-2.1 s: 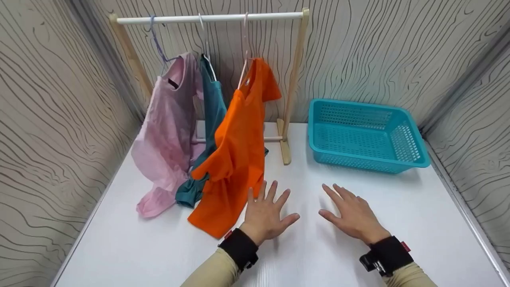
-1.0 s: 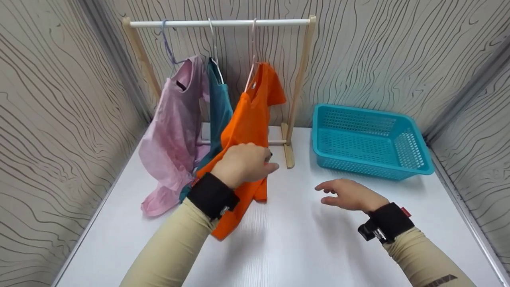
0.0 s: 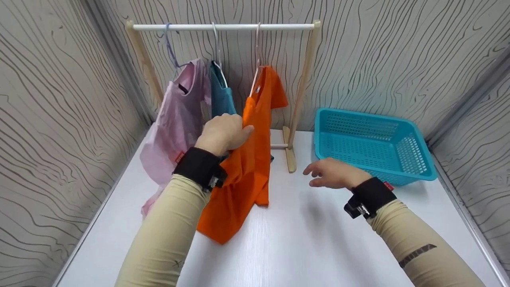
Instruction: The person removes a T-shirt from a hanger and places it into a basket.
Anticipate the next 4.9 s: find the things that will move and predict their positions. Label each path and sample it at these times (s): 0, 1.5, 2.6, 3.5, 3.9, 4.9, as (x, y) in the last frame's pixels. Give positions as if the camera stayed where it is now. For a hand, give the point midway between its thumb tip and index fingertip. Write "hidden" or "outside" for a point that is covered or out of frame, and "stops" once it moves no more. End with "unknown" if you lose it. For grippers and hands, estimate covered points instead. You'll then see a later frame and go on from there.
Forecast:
orange T-shirt: (247, 159) (251, 170) (247, 202) (263, 195) (285, 204) (288, 204)
pink hanger: (257, 74) (260, 79) (267, 151) (301, 161) (318, 165) (304, 169)
left hand: (252, 139) (250, 145) (242, 203) (253, 198) (276, 192) (306, 179)
right hand: (312, 187) (308, 191) (310, 185) (330, 185) (350, 194) (340, 192)

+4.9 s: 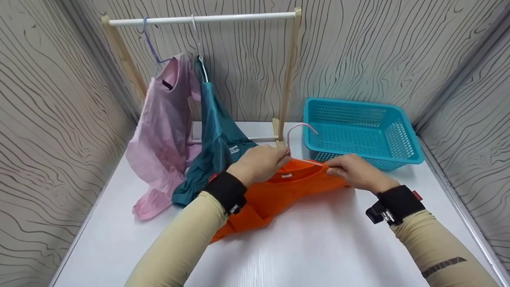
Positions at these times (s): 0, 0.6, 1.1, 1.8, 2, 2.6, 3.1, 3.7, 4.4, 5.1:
pink hanger: (293, 159) (282, 159) (275, 161) (266, 165) (268, 165) (276, 164) (290, 158) (304, 139) (315, 144) (318, 145)
left hand: (295, 169) (284, 170) (277, 172) (267, 176) (268, 177) (279, 173) (295, 165) (308, 145) (319, 152) (323, 151)
right hand: (330, 180) (348, 174) (339, 183) (354, 186) (355, 189) (348, 197) (327, 199) (319, 224) (299, 215) (276, 226)

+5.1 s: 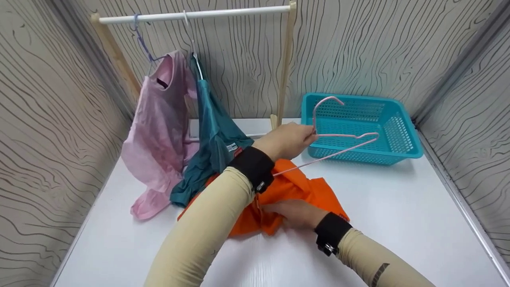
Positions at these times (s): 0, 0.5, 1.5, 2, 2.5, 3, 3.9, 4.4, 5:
orange T-shirt: (280, 191) (280, 192) (280, 205) (269, 209) (260, 205) stops
pink hanger: (316, 142) (299, 158) (308, 162) (281, 149) (248, 128) (239, 77) (240, 74) (241, 78) (236, 78)
left hand: (321, 148) (302, 165) (310, 170) (286, 156) (252, 134) (237, 90) (237, 77) (241, 113) (226, 199)
right hand: (275, 224) (271, 224) (242, 227) (287, 227) (313, 211) (319, 209) (317, 213) (315, 214) (311, 214)

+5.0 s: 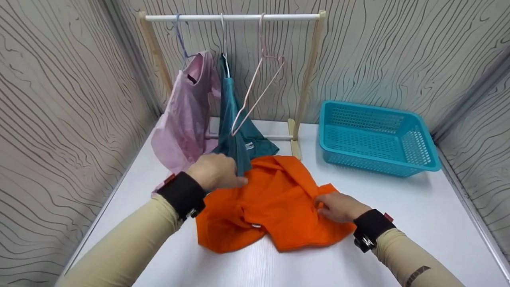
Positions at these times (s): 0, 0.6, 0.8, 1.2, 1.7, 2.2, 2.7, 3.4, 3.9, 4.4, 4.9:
orange T-shirt: (273, 203) (271, 201) (264, 203) (257, 203) (267, 209) (305, 213) (332, 157) (365, 116) (350, 134) (353, 135) (357, 138)
left hand: (243, 190) (250, 211) (249, 207) (249, 208) (254, 201) (258, 214) (266, 214) (269, 215) (266, 217) (262, 216) (253, 201)
right hand: (322, 216) (300, 199) (276, 203) (262, 212) (280, 208) (315, 197) (354, 144) (392, 109) (362, 141) (364, 147) (369, 144)

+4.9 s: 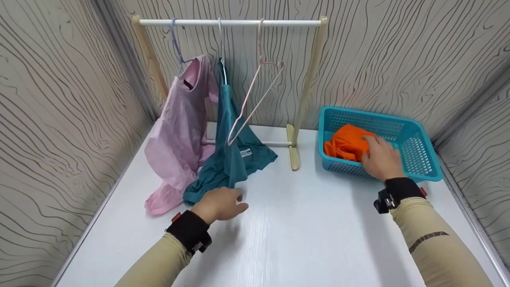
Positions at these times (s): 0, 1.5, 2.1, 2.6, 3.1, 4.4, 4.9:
teal T-shirt: (229, 150) (231, 155) (230, 148) (226, 143) (225, 146) (226, 143) (221, 136)
left hand: (251, 212) (236, 128) (224, 116) (217, 106) (219, 119) (219, 117) (210, 108)
right hand: (370, 152) (295, 220) (297, 222) stops

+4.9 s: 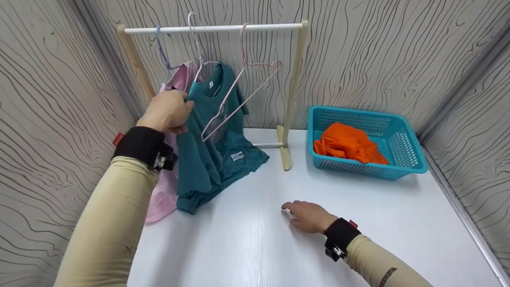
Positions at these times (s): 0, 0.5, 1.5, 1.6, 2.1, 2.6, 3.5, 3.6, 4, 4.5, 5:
teal T-shirt: (211, 140) (198, 141) (194, 177) (194, 179) (200, 179) (234, 175) (254, 191) stops
white hanger: (202, 66) (182, 67) (196, 138) (195, 141) (213, 148) (253, 142) (264, 154) (264, 158) (268, 165) (262, 168) (259, 167)
left hand: (198, 112) (173, 124) (167, 177) (166, 181) (177, 181) (212, 166) (259, 171) (263, 172) (271, 176) (261, 181) (255, 181)
right hand: (292, 221) (292, 222) (292, 223) (292, 222) (293, 207) (315, 162) (316, 169) (316, 171) (311, 179) (316, 186) (320, 181)

